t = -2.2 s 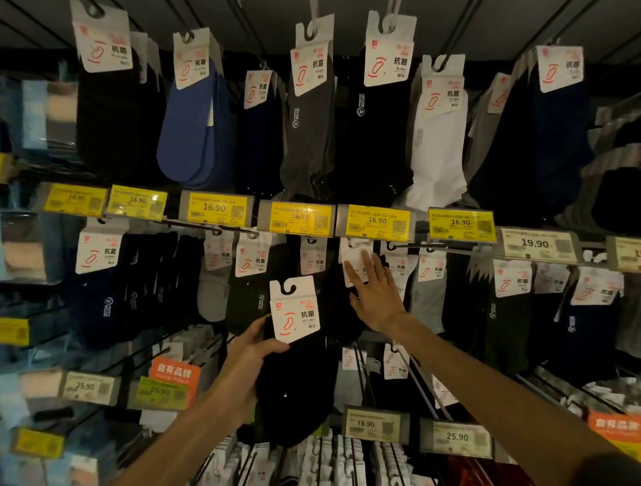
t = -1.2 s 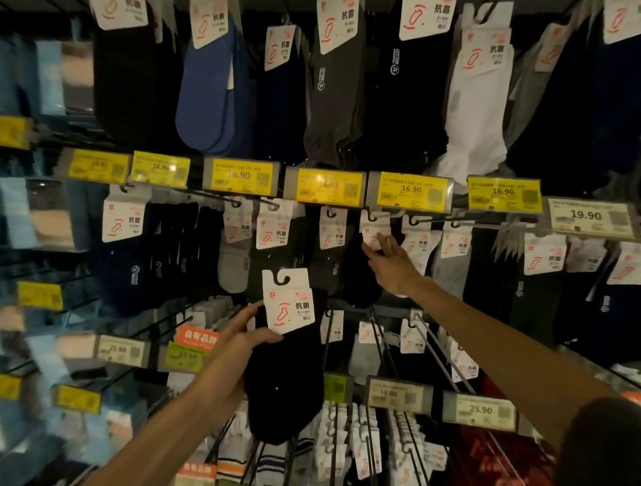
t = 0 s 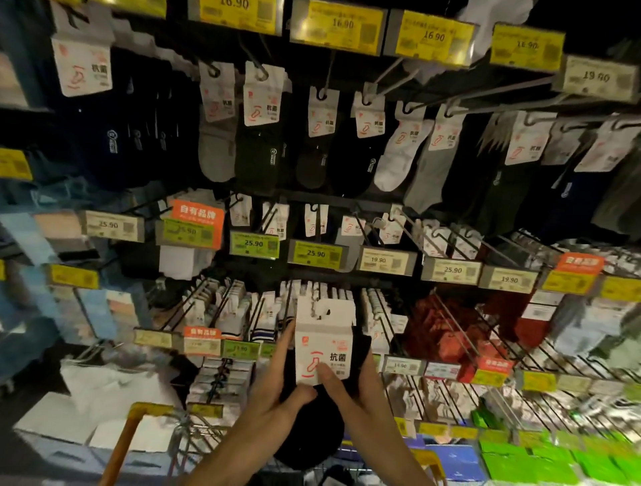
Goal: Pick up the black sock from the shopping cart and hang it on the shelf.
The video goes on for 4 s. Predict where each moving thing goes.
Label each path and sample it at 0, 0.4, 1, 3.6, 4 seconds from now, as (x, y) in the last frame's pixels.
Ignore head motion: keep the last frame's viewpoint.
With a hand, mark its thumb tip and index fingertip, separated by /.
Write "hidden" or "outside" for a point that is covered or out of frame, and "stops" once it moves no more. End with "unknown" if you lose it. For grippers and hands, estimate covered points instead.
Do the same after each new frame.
black socks with white card: (317, 391) (301, 376) (308, 320) (315, 241) (315, 239)
left hand: (316, 374)/(296, 319) (301, 366)/(294, 310) (303, 311)/(297, 265) (283, 298)/(284, 277) (278, 300)/(288, 282)
right hand: (321, 368)/(337, 327) (322, 332)/(327, 324) (326, 282)/(329, 275) (302, 248)/(310, 225) (303, 243)/(311, 221)

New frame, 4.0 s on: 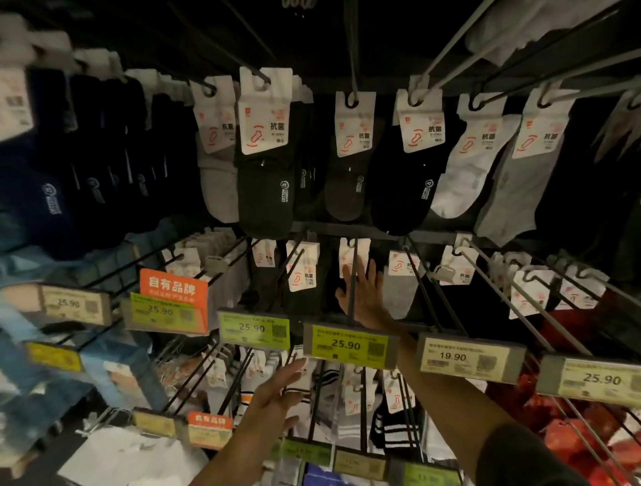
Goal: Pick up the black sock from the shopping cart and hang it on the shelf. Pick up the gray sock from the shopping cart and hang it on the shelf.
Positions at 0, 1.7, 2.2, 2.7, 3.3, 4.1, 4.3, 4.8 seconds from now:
right hand: (335, 289)/(345, 259) outside outside outside outside outside outside outside

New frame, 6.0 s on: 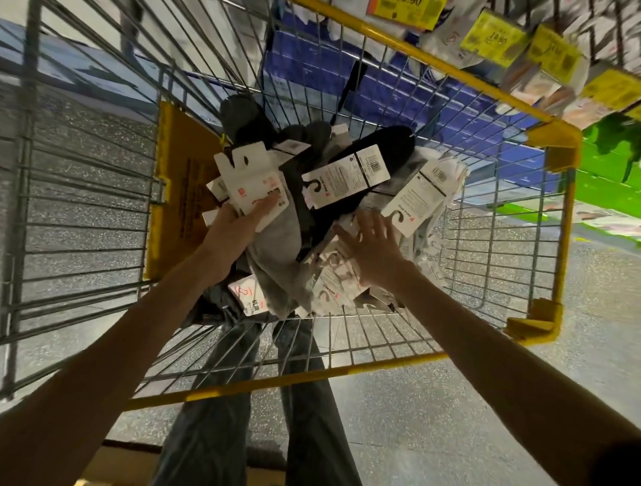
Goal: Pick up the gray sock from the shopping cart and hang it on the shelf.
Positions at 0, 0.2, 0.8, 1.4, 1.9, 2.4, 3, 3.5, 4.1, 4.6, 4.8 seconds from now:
light gray socks with white card: (274, 230) (282, 237) (280, 247) (234, 160) hidden hidden hidden hidden hidden hidden hidden
light gray socks with white card: (361, 235) (354, 235) (371, 224) (405, 205) hidden hidden hidden hidden hidden hidden hidden
left hand: (273, 195)/(270, 190) (284, 206)/(282, 200) (284, 217)/(279, 210) (257, 95)/(253, 100) unknown
right hand: (356, 272)/(338, 220) (355, 260)/(337, 216) (400, 212)/(392, 209) (485, 106)/(457, 127) unknown

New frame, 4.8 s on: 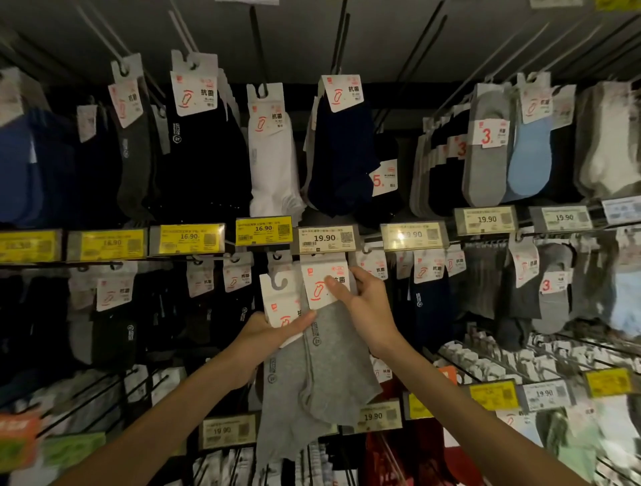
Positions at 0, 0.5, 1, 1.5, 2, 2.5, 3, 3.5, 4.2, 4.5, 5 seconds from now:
light gray socks with white card: (283, 371) (279, 371) (281, 368) (278, 366) (277, 362) (278, 363) (278, 361) (276, 359) (259, 350) (251, 352) (257, 363)
light gray socks with white card: (335, 341) (335, 347) (335, 343) (335, 339) (333, 339) (333, 339) (331, 338) (329, 336) (318, 329) (320, 311) (307, 298)
left hand: (315, 314)/(312, 310) (315, 315)/(310, 312) (312, 310)/(306, 309) (312, 309)/(300, 306) (311, 309)/(304, 306) (310, 309)/(302, 306) (310, 308)/(301, 303) (309, 307)/(302, 304) (276, 296)/(272, 301) (267, 293)/(263, 297) (273, 301)/(275, 307)
right hand: (328, 279)/(328, 267) (333, 285)/(336, 275) (329, 273)/(330, 264) (323, 252)/(324, 240) (324, 252)/(323, 240) (327, 250)/(321, 238) (327, 249)/(319, 237) (326, 248)/(327, 231) (312, 306)/(320, 266) (314, 304)/(316, 268) (306, 301)/(295, 292)

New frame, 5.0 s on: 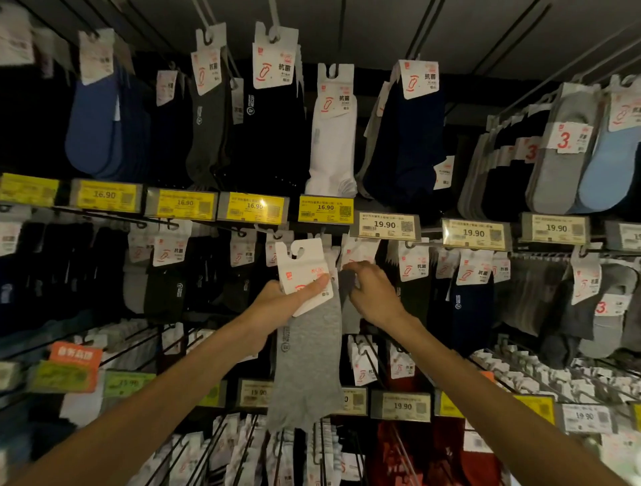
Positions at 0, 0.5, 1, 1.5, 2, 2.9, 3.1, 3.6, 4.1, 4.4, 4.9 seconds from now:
dark gray socks with white card: hidden hidden hidden hidden (320, 339) (327, 325) (326, 325) (328, 326) (325, 325) stops
light gray socks with white card: (306, 336) (316, 357) (335, 371) (340, 375) (364, 349) (368, 330) (367, 330) (370, 329) (371, 322) stops
light gray socks with white card: (353, 283) (360, 257) (360, 257) (360, 257) hidden hidden hidden hidden hidden hidden hidden
left hand: (327, 279)/(326, 285) (330, 283)/(339, 299) (344, 291)/(357, 303) (354, 299)/(363, 319) (354, 313)/(354, 323) (363, 284)/(361, 293) (358, 289)/(360, 295) (361, 290)/(363, 295) (361, 287)/(359, 294) stops
right hand: (352, 286)/(341, 275) (352, 286)/(347, 272) (347, 298)/(360, 266) (353, 306)/(361, 287) (384, 280)/(390, 269) (378, 260)/(376, 235) (355, 268)/(366, 236) (358, 267)/(370, 237) (379, 232)/(382, 221) (380, 238)/(383, 221) (384, 234)/(385, 223)

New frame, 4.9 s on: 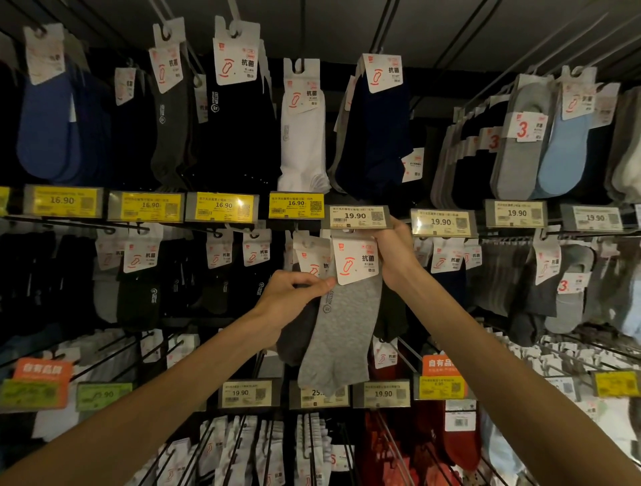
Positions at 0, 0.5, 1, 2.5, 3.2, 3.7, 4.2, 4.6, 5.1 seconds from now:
dark gray socks with white card: (299, 319) (298, 317) (299, 311) (264, 306) (256, 334) (239, 336) (178, 372) (160, 402) (158, 417)
light gray socks with white card: (346, 311) (342, 308) (343, 307) (336, 297) (330, 275) (334, 275) (324, 279) (273, 280) (273, 280)
left hand: (332, 280)/(332, 290) (330, 277)/(330, 287) (333, 275)/(333, 284) (280, 291)/(283, 293) (268, 319)/(269, 316) (252, 336)/(254, 328) (185, 367)/(147, 288) (166, 398)/(165, 337) (154, 389)/(168, 355)
right hand: (356, 227)/(356, 216) (360, 221)/(359, 215) (362, 218)/(355, 219) (329, 281)/(337, 247) (326, 269)/(330, 251) (330, 274)/(334, 261) (320, 297)/(326, 297) (200, 317)/(191, 320) (190, 352)/(199, 341)

